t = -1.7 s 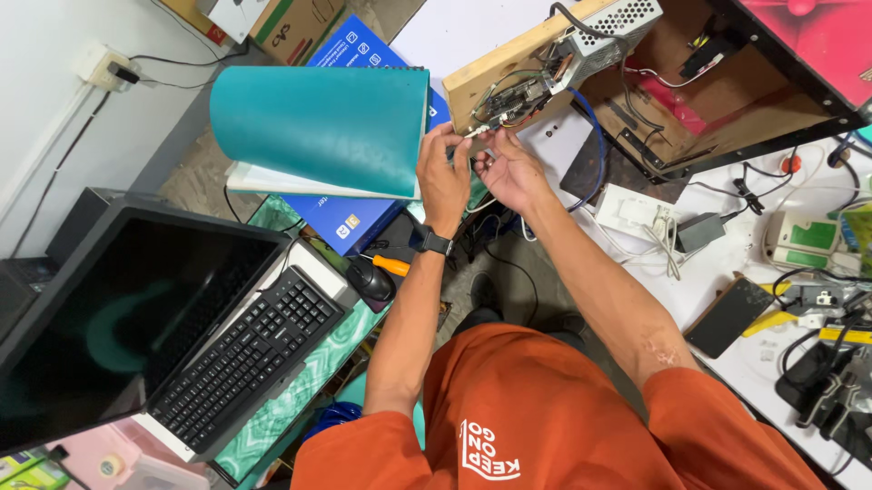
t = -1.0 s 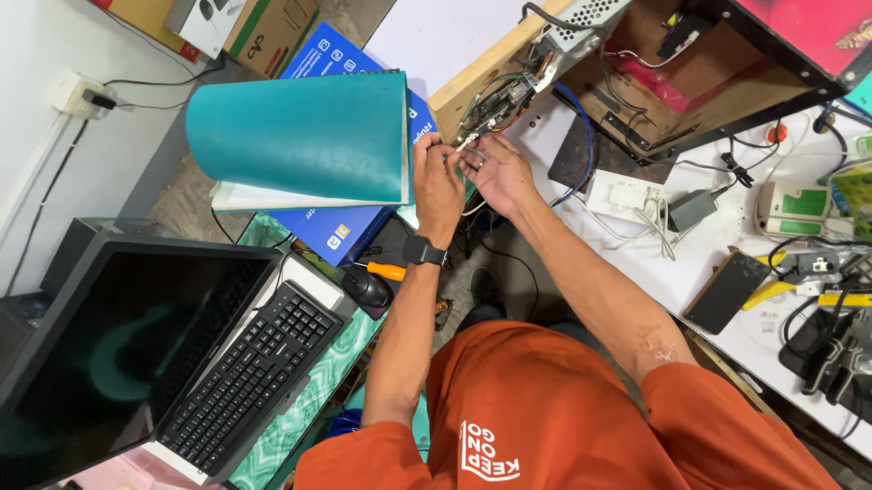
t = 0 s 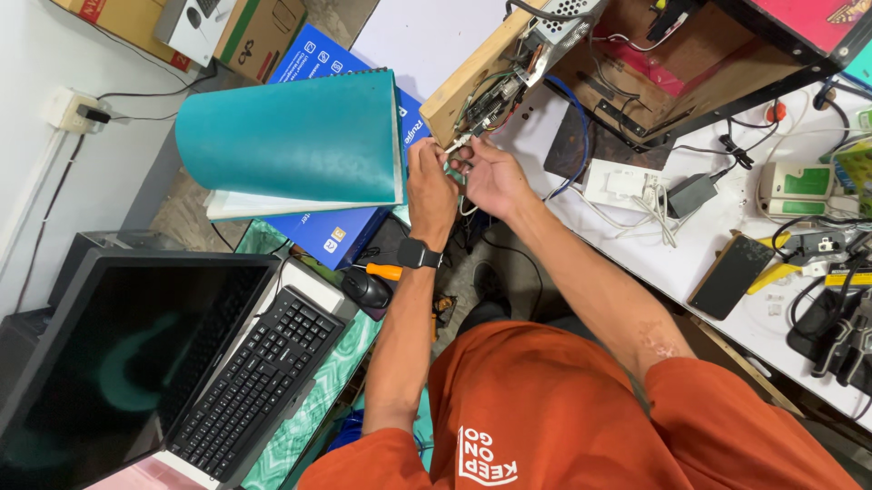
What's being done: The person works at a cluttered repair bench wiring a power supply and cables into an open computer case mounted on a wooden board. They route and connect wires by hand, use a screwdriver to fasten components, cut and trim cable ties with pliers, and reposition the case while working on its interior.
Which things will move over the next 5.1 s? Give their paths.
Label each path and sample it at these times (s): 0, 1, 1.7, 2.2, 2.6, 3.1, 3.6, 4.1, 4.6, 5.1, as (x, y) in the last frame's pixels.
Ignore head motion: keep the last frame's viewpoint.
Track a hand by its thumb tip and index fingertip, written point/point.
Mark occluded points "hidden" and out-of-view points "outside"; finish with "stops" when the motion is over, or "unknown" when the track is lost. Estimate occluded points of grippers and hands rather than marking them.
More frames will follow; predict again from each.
wooden panel with power supply and circuit board: (500, 78) (497, 63) (500, 67) (487, 84) (498, 60) (498, 60) (498, 60) (498, 60) (498, 60) (535, 32)
pink case with black edges: (722, 61) (722, 61) (722, 61) (722, 61) (722, 61) (722, 61) (722, 61) (722, 61) (722, 61) outside
white cable: (466, 207) (509, 207) (507, 210) (512, 215) (533, 222) (598, 243) (609, 238) (646, 278) (639, 249) (639, 249)
left hand: (441, 165)/(438, 144) (452, 129)/(419, 103) (442, 134)/(431, 114) (439, 129)/(424, 114) (479, 183)/(466, 173) (610, 228)/(602, 219) (703, 218)/(697, 206) (672, 210)/(670, 196) (568, 104)/(568, 80) (495, 58)/(473, 22)
right hand: (474, 138)/(472, 138) (526, 82)/(523, 86) (524, 88)/(520, 90) (549, 73)/(542, 70) (581, 179)/(571, 167) (623, 233)/(616, 216) (703, 235)/(685, 234) (719, 185)/(733, 169) (693, 132)/(756, 81) (696, 93)/(717, 62)

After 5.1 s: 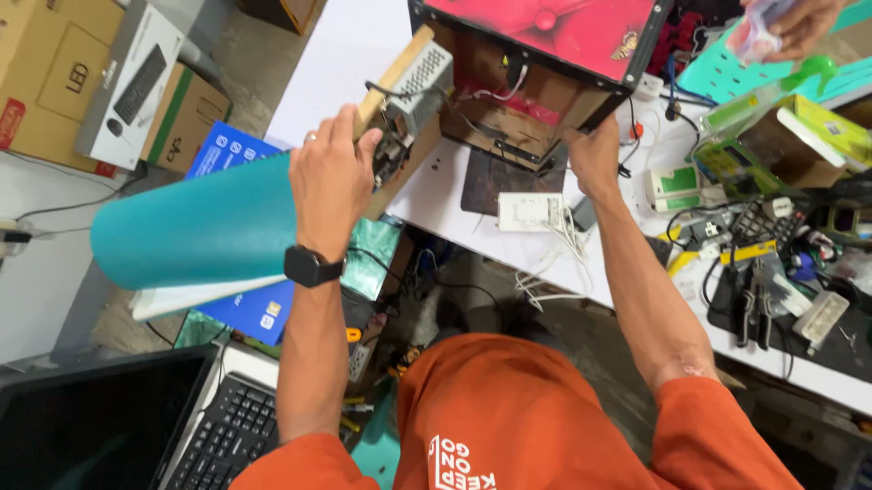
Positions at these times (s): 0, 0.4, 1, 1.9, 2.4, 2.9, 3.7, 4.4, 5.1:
wooden panel with power supply and circuit board: (399, 109) (413, 106) (437, 126) (483, 128) (509, 133) stops
pink case with black edges: (538, 65) (531, 34) (496, 14) (417, 49) stops
black power cord with orange plug: (484, 136) (484, 136) (484, 136) (477, 103) (493, 100) (470, 219) (471, 231) (499, 163) (484, 183)
left hand: (375, 132)/(350, 108) (382, 155)/(369, 127) (421, 193)/(401, 162) (453, 159)/(427, 139) (428, 156)/(434, 153) (440, 171)/(451, 171) (458, 143)/(473, 162) (491, 138)/(504, 164) (477, 119)/(485, 137)
right hand: (565, 129)/(574, 102) (574, 100)/(575, 67) (542, 59)/(538, 34) (509, 92)/(506, 61) (529, 116)/(519, 116) (537, 255)/(520, 260) (524, 249)/(517, 251) (531, 159)/(530, 174) (496, 232)/(494, 238)

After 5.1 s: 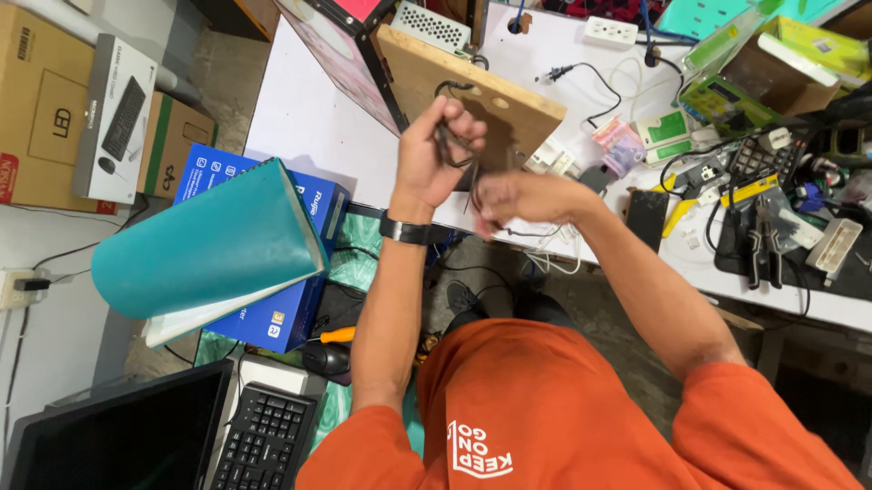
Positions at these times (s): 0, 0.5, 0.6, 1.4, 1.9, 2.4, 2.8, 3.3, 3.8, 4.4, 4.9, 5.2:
black power cord with orange plug: (461, 161) (460, 139) (469, 133) (445, 148) (442, 158) (444, 152) (455, 137) (444, 147) (439, 138) (434, 137) (421, 127) (397, 136)
left hand: (441, 97)/(452, 114) (431, 90)/(437, 131) (435, 89)/(449, 137) (438, 93)/(447, 106) (436, 91)/(424, 115) (454, 104)/(457, 128) (430, 95)/(420, 121) (429, 105)/(418, 133) (429, 110)/(421, 125) (413, 103)/(427, 121) (391, 110)/(396, 105) (400, 125)/(390, 104)
right hand: (480, 209)/(478, 214) (484, 150)/(476, 146) (484, 135)/(475, 125) (463, 204)/(456, 215) (473, 171)/(474, 178) (445, 155)/(440, 147) (455, 189)/(458, 183) (459, 165)/(440, 142) (446, 153)/(433, 126) (446, 167)/(435, 135) (460, 149)/(456, 114) (519, 145)/(516, 106)

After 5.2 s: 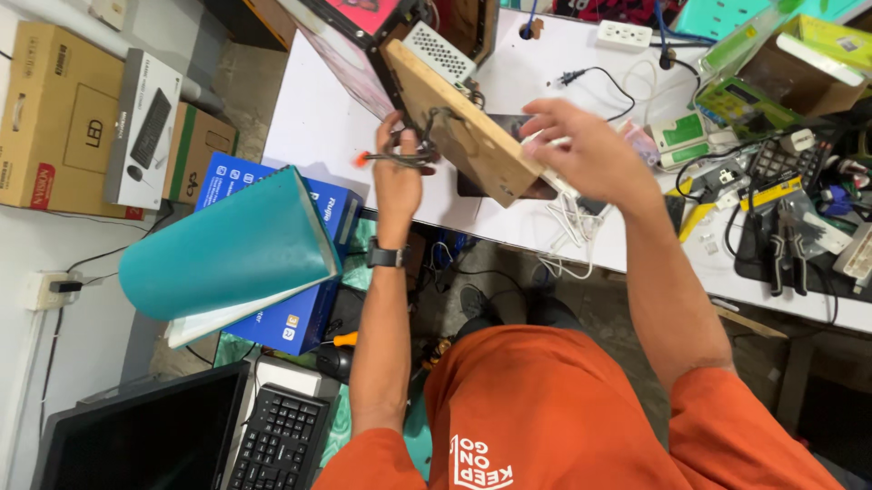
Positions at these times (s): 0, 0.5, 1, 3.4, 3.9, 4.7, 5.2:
wooden panel with power supply and circuit board: (456, 120) (456, 120) (456, 120) hidden hidden (428, 73) (428, 73)
pink case with black edges: (381, 38) (381, 38) (381, 38) hidden hidden (381, 16) (381, 16)
black power cord with orange plug: (409, 144) (416, 147) (463, 38) stops
white plastic router box: (556, 170) (534, 152) (540, 146) (580, 149) stops
left hand: (412, 132)/(403, 112) (451, 177)/(438, 182) (516, 161)/(513, 140) unknown
right hand: (530, 151)/(527, 112) (531, 165)/(529, 135) (537, 182)/(523, 142) unknown

